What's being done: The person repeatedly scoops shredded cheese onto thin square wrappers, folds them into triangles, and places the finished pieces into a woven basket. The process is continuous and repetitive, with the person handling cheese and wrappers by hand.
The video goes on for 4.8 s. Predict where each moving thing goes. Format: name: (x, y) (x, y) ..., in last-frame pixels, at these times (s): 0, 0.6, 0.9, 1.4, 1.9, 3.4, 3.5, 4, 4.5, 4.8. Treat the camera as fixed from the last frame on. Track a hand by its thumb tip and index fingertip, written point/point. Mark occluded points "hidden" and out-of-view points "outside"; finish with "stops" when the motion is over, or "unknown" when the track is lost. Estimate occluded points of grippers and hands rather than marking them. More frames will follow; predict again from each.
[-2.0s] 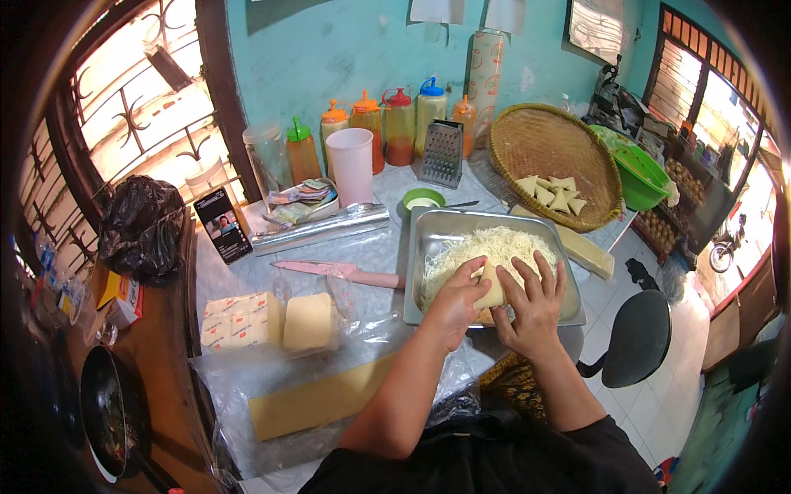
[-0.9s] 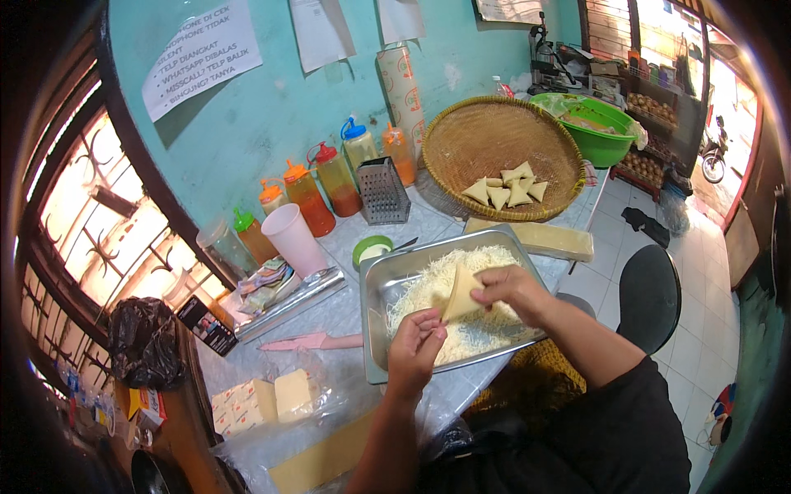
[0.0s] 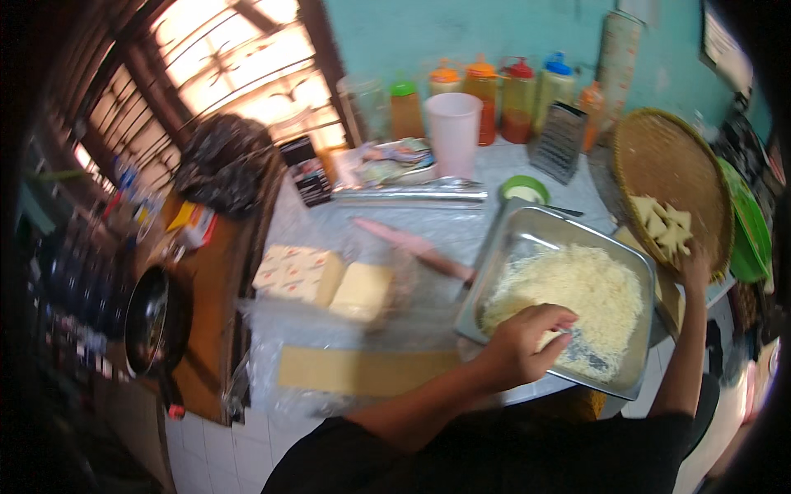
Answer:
left hand: (563, 338)/(568, 323) (448, 350)/(452, 337) (425, 411)/(433, 398) (446, 398)/(449, 387) (445, 397)/(448, 384) (442, 398)/(446, 377) (442, 398)/(446, 377) (443, 398)/(447, 378) (432, 391)/(436, 370) (434, 390)/(430, 360)
right hand: (680, 253)/(687, 245) (453, 450)/(453, 438) (471, 413)/(474, 407) (472, 411)/(471, 401) (462, 418)/(467, 402) (456, 376)/(456, 360) (458, 374)/(458, 359) (459, 374)/(460, 359) stops

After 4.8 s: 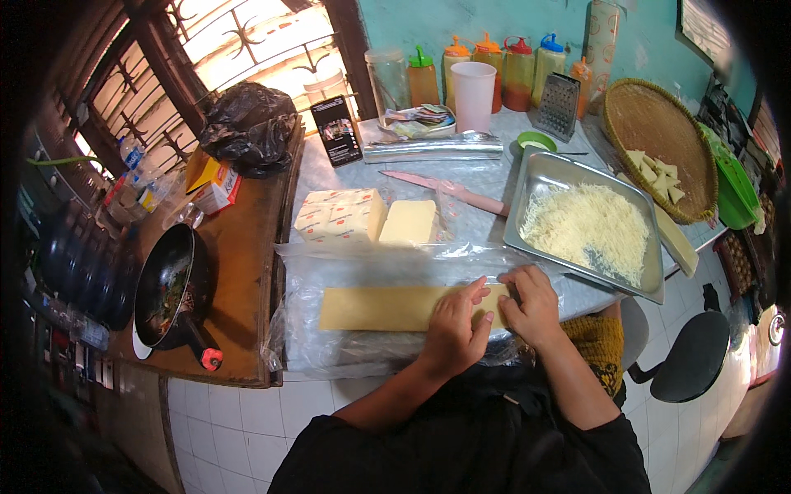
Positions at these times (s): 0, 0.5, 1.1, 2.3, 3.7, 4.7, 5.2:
stack of yellow wrapper strips: (414, 309) (414, 309) (421, 310) (418, 308) (387, 277) (416, 305) (416, 305)
left hand: (486, 316)/(482, 280) (457, 329)/(449, 291) (353, 313)/(334, 283) (337, 302)/(332, 280) (316, 272)/(312, 249) (478, 336)/(487, 317) (484, 335)/(487, 319)
right hand: (506, 298)/(508, 283) (509, 298)/(510, 285) (509, 299)/(506, 280) (512, 298)/(507, 284) (506, 291)/(507, 281) (512, 283)/(508, 273) (508, 299)/(506, 288)

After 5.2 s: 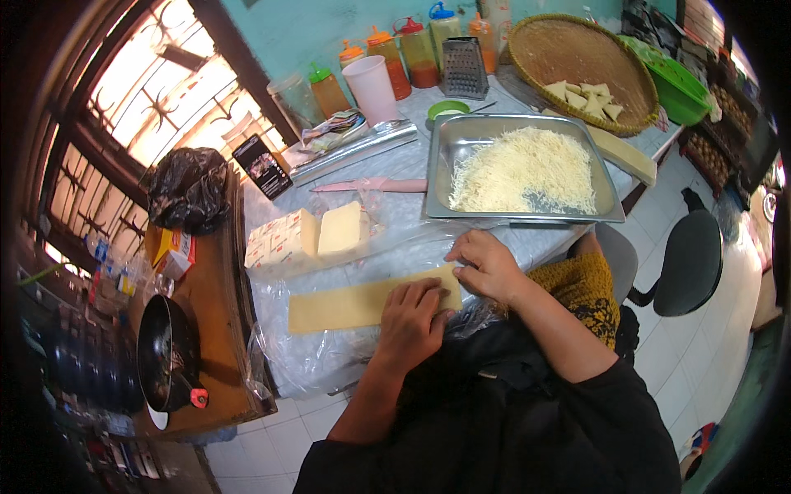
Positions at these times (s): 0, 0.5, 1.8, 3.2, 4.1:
yellow wrapper strip: hidden hidden hidden (168, 285) (406, 301)
left hand: (446, 311)/(442, 295) (450, 312)/(447, 291) (442, 304)/(434, 286) (110, 289)/(100, 289) (481, 308)/(479, 285)
right hand: (460, 269)/(455, 259) (466, 273)/(457, 261) (467, 281)/(452, 260) (448, 323)/(429, 305) (495, 300)/(494, 283)

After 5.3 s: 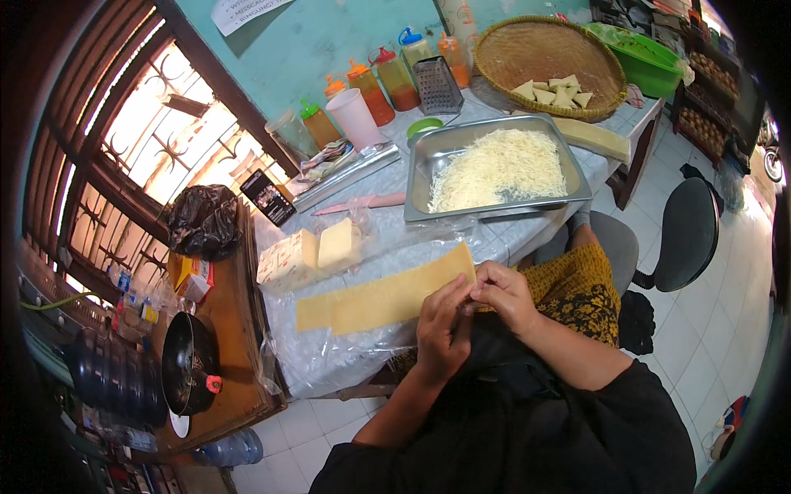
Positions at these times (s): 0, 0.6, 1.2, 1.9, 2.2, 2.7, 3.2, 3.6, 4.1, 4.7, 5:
yellow wrapper strip: (402, 295) (402, 292) (400, 293) (366, 303) (367, 262) (364, 297) (385, 295) (372, 304) stops
yellow wrapper strip: hidden hidden hidden (399, 277) (294, 278) (190, 258) (141, 198) (429, 313) (490, 271) (498, 263) (499, 260)
left hand: (468, 306)/(469, 286) (469, 300)/(464, 287) (455, 294)/(455, 288) (396, 281)/(394, 269) (254, 284)/(255, 268) (119, 266)/(121, 250) (84, 190)/(87, 180) (433, 279)/(431, 282) (502, 298)/(495, 271) (502, 300)/(508, 278) (501, 301)/(510, 280)
right hand: (475, 290)/(476, 292) (477, 296)/(476, 294) (471, 296)/(472, 296) (441, 272)/(438, 275) (438, 235)/(437, 235) (450, 263)/(456, 258) (451, 274)/(452, 264) (489, 304)/(481, 294) (511, 284)/(509, 271) (515, 285)/(516, 277) (518, 287)/(516, 282)

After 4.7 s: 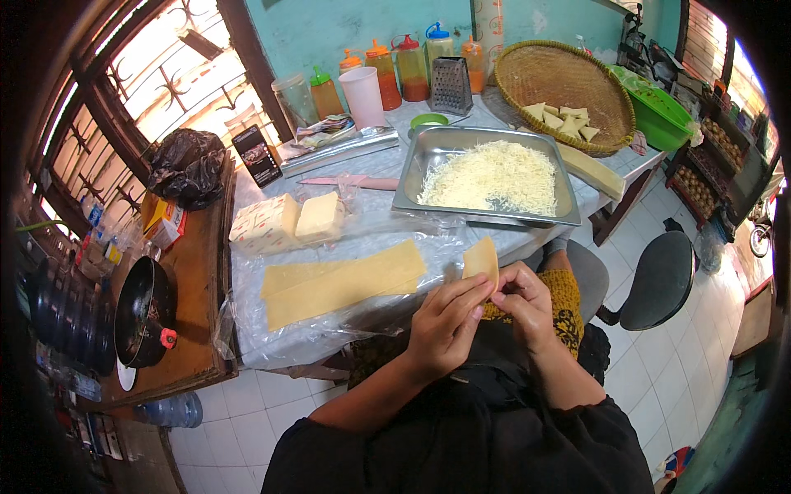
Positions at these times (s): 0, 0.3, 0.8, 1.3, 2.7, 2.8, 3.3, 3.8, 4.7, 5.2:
yellow wrapper strip: (481, 270) (481, 268) (484, 270) (470, 283) (470, 295) (469, 288) (503, 296) (520, 272) (515, 281) (515, 281)
left hand: (478, 307)/(489, 286) (476, 308)/(490, 289) (475, 311)/(486, 294) (462, 312)/(462, 299) (454, 283)/(451, 270) (442, 266)/(437, 252) (494, 269)/(497, 244) (515, 313)/(523, 282) (500, 310)/(509, 290) (497, 309)/(508, 293)
right hand: (493, 295)/(495, 288) (495, 297)/(494, 292) (501, 296)/(496, 296) (476, 294)/(471, 302) (485, 302)/(484, 295) (495, 292)/(496, 282) (525, 296)/(526, 294) (551, 276)/(534, 274) (519, 297)/(521, 294) (514, 301)/(518, 303)

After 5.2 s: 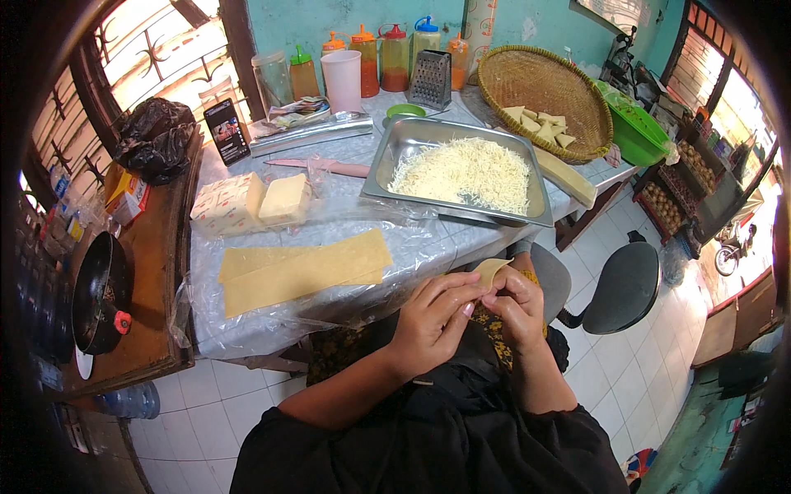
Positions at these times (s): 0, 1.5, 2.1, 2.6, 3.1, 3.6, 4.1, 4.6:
right hand: (485, 298)/(489, 299) (485, 308)/(483, 302) (487, 306)/(488, 306) (501, 296)/(499, 296) (499, 298)/(498, 297) (488, 302)/(487, 301) (492, 300)/(486, 301) (480, 307)/(481, 303)

